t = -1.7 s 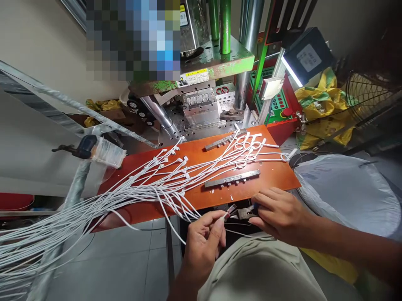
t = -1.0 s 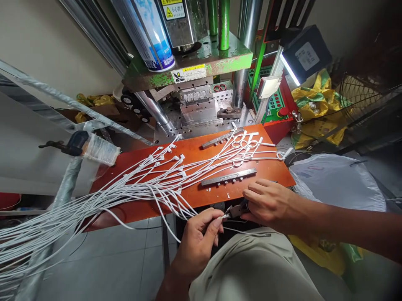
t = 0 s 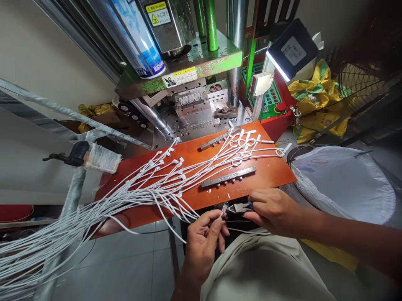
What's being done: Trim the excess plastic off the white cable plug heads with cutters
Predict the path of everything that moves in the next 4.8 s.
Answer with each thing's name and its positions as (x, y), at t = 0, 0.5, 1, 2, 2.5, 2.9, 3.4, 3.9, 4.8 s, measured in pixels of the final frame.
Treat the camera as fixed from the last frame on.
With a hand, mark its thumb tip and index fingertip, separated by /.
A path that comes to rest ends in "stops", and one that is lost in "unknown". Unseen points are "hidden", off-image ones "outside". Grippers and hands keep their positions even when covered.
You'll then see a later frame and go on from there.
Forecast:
blue-handled cutters: (244, 207) (234, 206) (232, 203) (236, 207) (232, 202) (234, 205) (234, 204) (235, 204) (246, 197)
white cable with plug head: (224, 210) (218, 206) (216, 202) (221, 208) (218, 203) (220, 203) (219, 203) (220, 203) (234, 207)
left hand: (221, 217)/(226, 217) (219, 210)/(216, 211) (216, 207)/(215, 208) (220, 210)/(220, 211) (216, 208)/(216, 207) (217, 207)/(217, 207) (218, 206)/(218, 207) (220, 210)/(221, 208) (236, 212)/(235, 216)
right hand: (245, 215)/(258, 219) (235, 211)/(242, 216) (233, 206)/(239, 211) (235, 212)/(247, 217) (230, 206)/(242, 212) (232, 209)/(244, 216) (234, 208)/(244, 215) (236, 207)/(249, 214) (236, 208)/(241, 213)

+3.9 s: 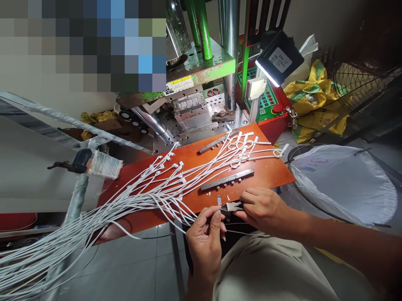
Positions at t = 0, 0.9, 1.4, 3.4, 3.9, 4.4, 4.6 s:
blue-handled cutters: (235, 206) (245, 199) (254, 192) (248, 179) (255, 171) (243, 187) (246, 193)
white cable with plug head: (219, 205) (234, 209) (225, 201) (232, 195) (238, 185) (228, 205) (230, 204)
left hand: (220, 212)/(220, 210) (235, 214)/(235, 217) (223, 215)/(227, 216) unknown
right hand: (235, 209)/(248, 215) (235, 209)/(240, 215) (244, 199)/(239, 202) (231, 188)/(237, 198) (238, 175)/(241, 185) (229, 197)/(232, 201) (231, 209)/(231, 208)

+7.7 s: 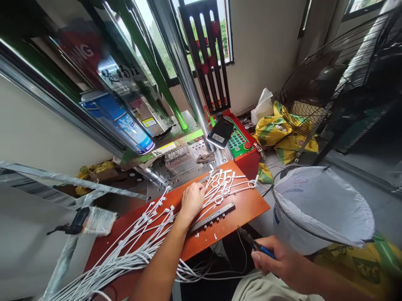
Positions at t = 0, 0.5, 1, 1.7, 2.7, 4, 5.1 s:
blue-handled cutters: (256, 246) (245, 249) (215, 235) (229, 245) (228, 252) (233, 253) (232, 273)
white cable with looped plug end: hidden (197, 184) (208, 241) (219, 249) (211, 253) (216, 271) (216, 279)
left hand: (205, 188)/(205, 193) (195, 183)/(194, 188) (203, 285)/(206, 282) (211, 283)/(215, 289) (204, 284)/(216, 299) (208, 270)/(214, 271) (212, 284)/(215, 278)
right hand: (250, 252)/(262, 270) (237, 256)/(253, 271) (202, 251)/(204, 261) (218, 254)/(218, 258) (218, 266)/(215, 267) (224, 278)/(228, 277) (233, 282)/(243, 286)

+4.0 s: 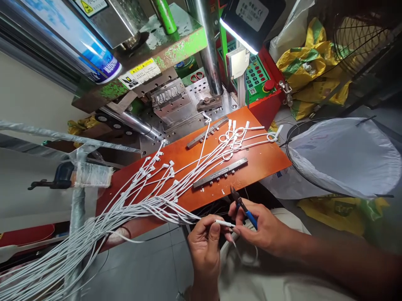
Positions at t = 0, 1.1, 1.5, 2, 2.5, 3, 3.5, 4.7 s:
blue-handled cutters: (243, 208) (241, 223) (242, 221) (241, 221) (243, 221) (243, 221) (242, 217) (244, 216)
left hand: (217, 223)/(222, 223) (219, 231)/(222, 227) (222, 229)/(227, 227) (223, 230)/(228, 227) (225, 229)/(231, 227) (227, 226)/(231, 224) (219, 223)/(222, 221) (218, 220)/(223, 220)
right hand: (233, 229)/(237, 228) (243, 233)/(251, 233) (245, 231)/(253, 233) (244, 231)/(253, 231) (244, 229)/(253, 231) (247, 226)/(257, 234) (243, 228)/(254, 229) (245, 224)/(256, 224)

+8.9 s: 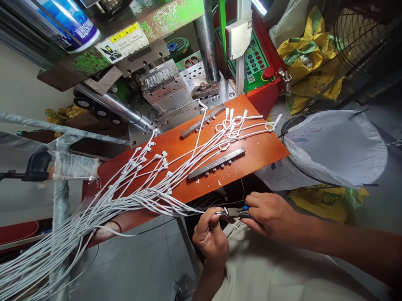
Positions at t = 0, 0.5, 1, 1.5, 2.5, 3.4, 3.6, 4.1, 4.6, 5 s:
blue-handled cutters: (241, 212) (243, 211) (243, 209) (239, 204) (238, 201) (236, 200) (239, 204) (239, 204) (242, 219) (242, 206)
white cable with looped plug end: (223, 212) (224, 211) (225, 209) (222, 203) (220, 199) (229, 202) (232, 205) (229, 208) (221, 216) (218, 212)
left hand: (214, 214)/(219, 211) (215, 213)/(221, 210) (220, 202)/(226, 205) (216, 199)/(224, 198) (220, 212)/(218, 204) (218, 214)/(219, 205) (216, 218)/(220, 209) (218, 212)/(221, 203) (217, 213)/(224, 228) (209, 204)/(216, 220)
right hand: (241, 217)/(254, 222) (242, 217)/(257, 224) (242, 215)/(258, 227) (240, 210)/(249, 221) (237, 208)/(247, 210) (236, 207)/(249, 207) (240, 211)/(255, 210) (239, 210)/(255, 211) (243, 230)/(264, 240) (244, 216)/(250, 223)

